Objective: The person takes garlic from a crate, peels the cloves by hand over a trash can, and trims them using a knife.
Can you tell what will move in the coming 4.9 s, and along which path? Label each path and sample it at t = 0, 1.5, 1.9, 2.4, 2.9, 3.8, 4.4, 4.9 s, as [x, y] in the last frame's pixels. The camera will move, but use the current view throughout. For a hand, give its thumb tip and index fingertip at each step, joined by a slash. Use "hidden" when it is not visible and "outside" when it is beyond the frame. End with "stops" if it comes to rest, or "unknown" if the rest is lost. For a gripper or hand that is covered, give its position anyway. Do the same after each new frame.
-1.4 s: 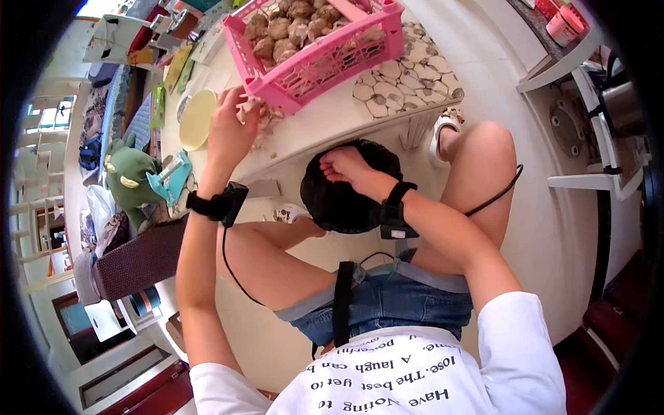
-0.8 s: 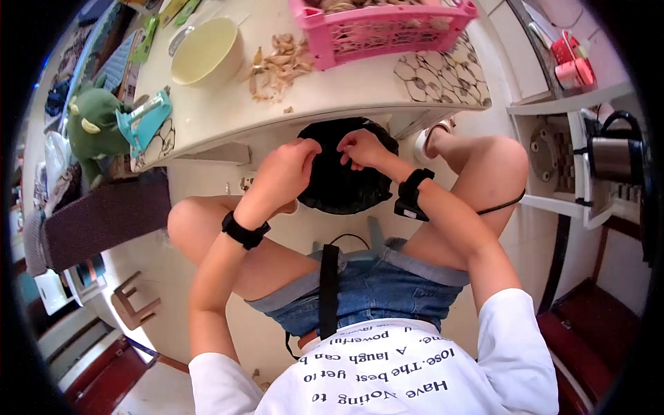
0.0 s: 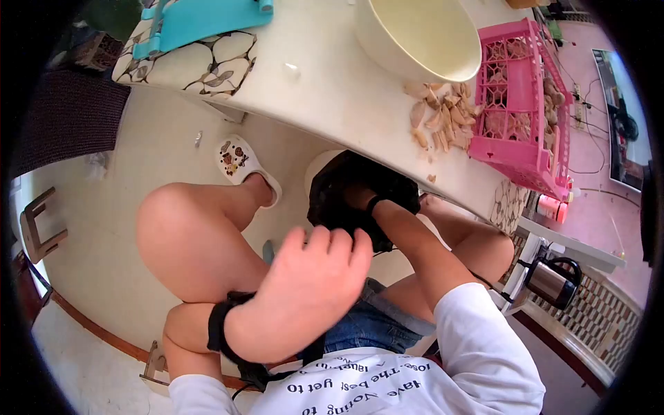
small garlic clove: hidden [406, 228] [422, 233] [445, 239] [471, 245] [469, 237] [464, 241] [457, 247]
left hand: [336, 270]/[351, 236] [344, 232]/[349, 218] [361, 229]/[357, 220] [364, 236]/[363, 221] [467, 253]/[467, 226] [461, 237]/[463, 227] [461, 246]/[452, 240] [455, 247]/[446, 241]
right hand: [346, 194]/[346, 192] [425, 248]/[408, 234] [479, 148]/[468, 126] [446, 104]/[452, 98] [474, 247]/[480, 233] [479, 242]/[475, 228] [477, 246]/[467, 234] [463, 249]/[466, 239]

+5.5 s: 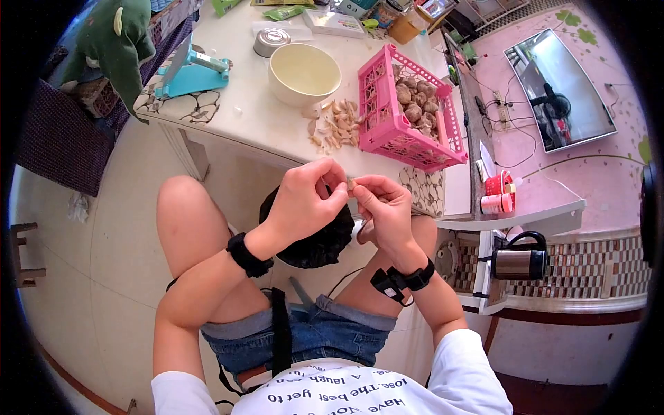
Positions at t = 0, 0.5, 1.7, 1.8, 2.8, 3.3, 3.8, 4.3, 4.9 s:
garlic bulb: hidden hidden [351, 210] [352, 211] [339, 219] [341, 211] [337, 220] stops
left hand: [342, 182]/[339, 182] [335, 200]/[332, 197] [349, 210]/[345, 209] [348, 210]/[345, 210] [332, 218]/[337, 220] [342, 208]/[339, 217] [338, 205]/[337, 218] [343, 206]/[340, 222] [343, 205]/[344, 220]
right hand: [357, 185]/[354, 180] [364, 131]/[361, 126] [356, 211]/[347, 203] [356, 212]/[347, 205] [350, 214]/[337, 209] [347, 211]/[336, 204] [346, 208]/[340, 201] [350, 207]/[337, 205] [348, 207]/[331, 205]

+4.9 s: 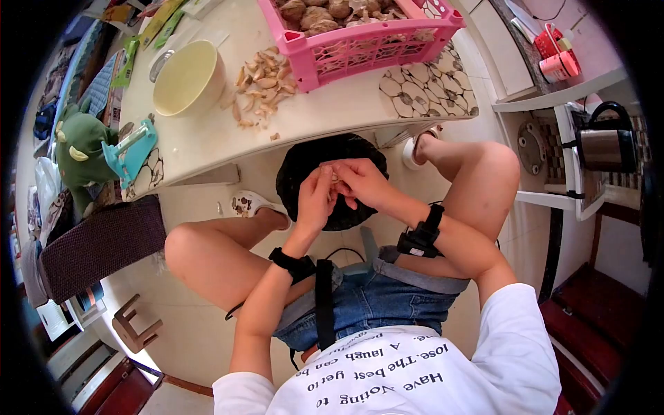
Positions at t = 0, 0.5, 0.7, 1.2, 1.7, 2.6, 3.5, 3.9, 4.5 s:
garlic bulb: [335, 181] [331, 174] [330, 182] [326, 177] [327, 177] [324, 187] [316, 184] [317, 191] [317, 192]
left hand: [325, 164]/[339, 178] [326, 167]/[338, 175] [327, 167]/[335, 175] [325, 162]/[328, 174] [324, 163]/[328, 176] [315, 164]/[329, 179] [315, 161]/[323, 175] [313, 165]/[329, 165] [319, 162]/[330, 173]
right hand: [335, 162]/[319, 167] [338, 157]/[331, 174] [339, 157]/[337, 174] [334, 162]/[332, 175] [334, 167]/[340, 181] [338, 161]/[342, 183] [336, 168]/[338, 179] [340, 167]/[342, 176] [344, 165]/[341, 171]

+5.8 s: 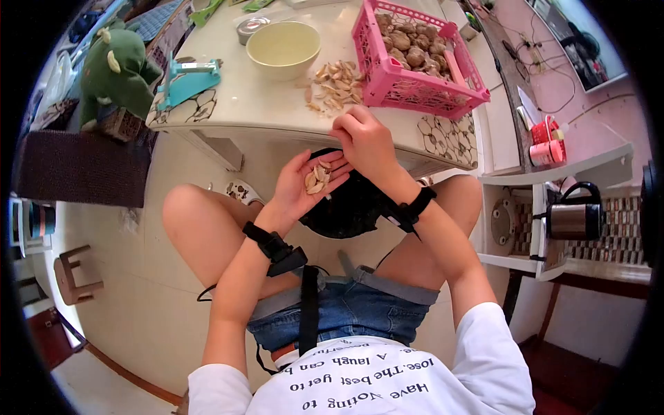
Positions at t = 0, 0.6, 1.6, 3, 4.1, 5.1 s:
pink-handled knife: [452, 63] [452, 63] [452, 63] [452, 63] [452, 63] [458, 39]
garlic bulb: [317, 178] [320, 180] [324, 178] [322, 150] hidden hidden
left hand: [311, 146]/[341, 150] [316, 154]/[339, 154] [325, 156]/[343, 154] [327, 124]/[331, 140] [359, 59]/[359, 59] [313, 107]/[310, 100]
right hand: [336, 130]/[341, 124] [331, 182]/[327, 168] [354, 171]/[358, 165] [370, 161]/[373, 161] [455, 131]/[450, 121] [464, 43]/[467, 45]

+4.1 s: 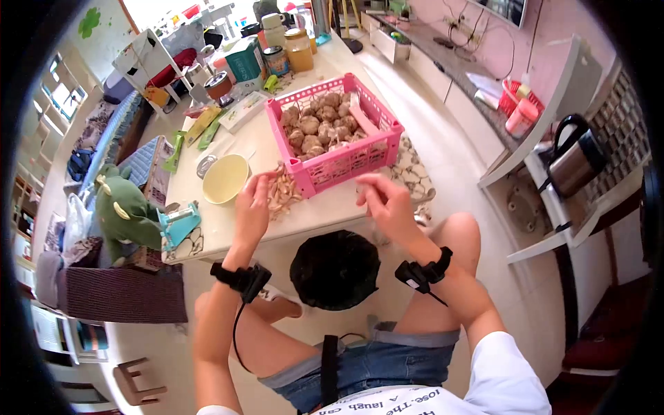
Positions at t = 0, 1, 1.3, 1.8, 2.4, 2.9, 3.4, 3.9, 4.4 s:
pink-handled knife: [359, 113] [348, 93] [341, 107] [326, 176] [309, 234] [327, 244] [334, 233] [321, 245] [329, 249]
slender garlic clove: hidden hidden hidden [258, 223] [271, 232] [279, 227] [329, 247] [317, 250] [327, 255]
left hand: [266, 175]/[271, 172] [261, 222]/[257, 217] [262, 219]/[262, 217] [254, 222]/[253, 219] [267, 232]/[262, 228] [276, 228]/[275, 224] [322, 246]/[327, 241] [312, 251]/[316, 246] [321, 257]/[325, 252]
right hand: [368, 187]/[360, 181] [349, 96]/[355, 93] [345, 105]/[356, 105] [331, 182]/[340, 180] [313, 239]/[320, 235] [333, 251]/[340, 248] [341, 237]/[345, 237] [321, 250]/[331, 245] [331, 253]/[341, 246]

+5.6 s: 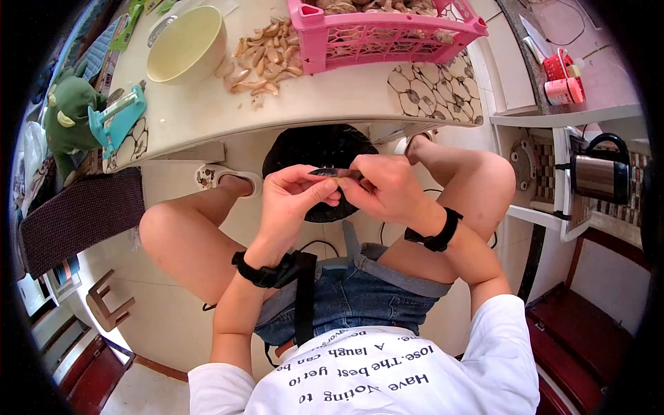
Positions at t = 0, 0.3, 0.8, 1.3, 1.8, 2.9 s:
pink-handled knife: [340, 173] [341, 166] [338, 170] [335, 159] stops
slender garlic clove: [335, 182] [334, 174] [332, 179] [318, 166] [329, 172] [326, 167]
left hand: [329, 180]/[331, 173] [328, 179]/[334, 165] [329, 182]/[339, 169] [309, 159]/[317, 151] [322, 174]/[329, 167] [316, 168]/[325, 161]

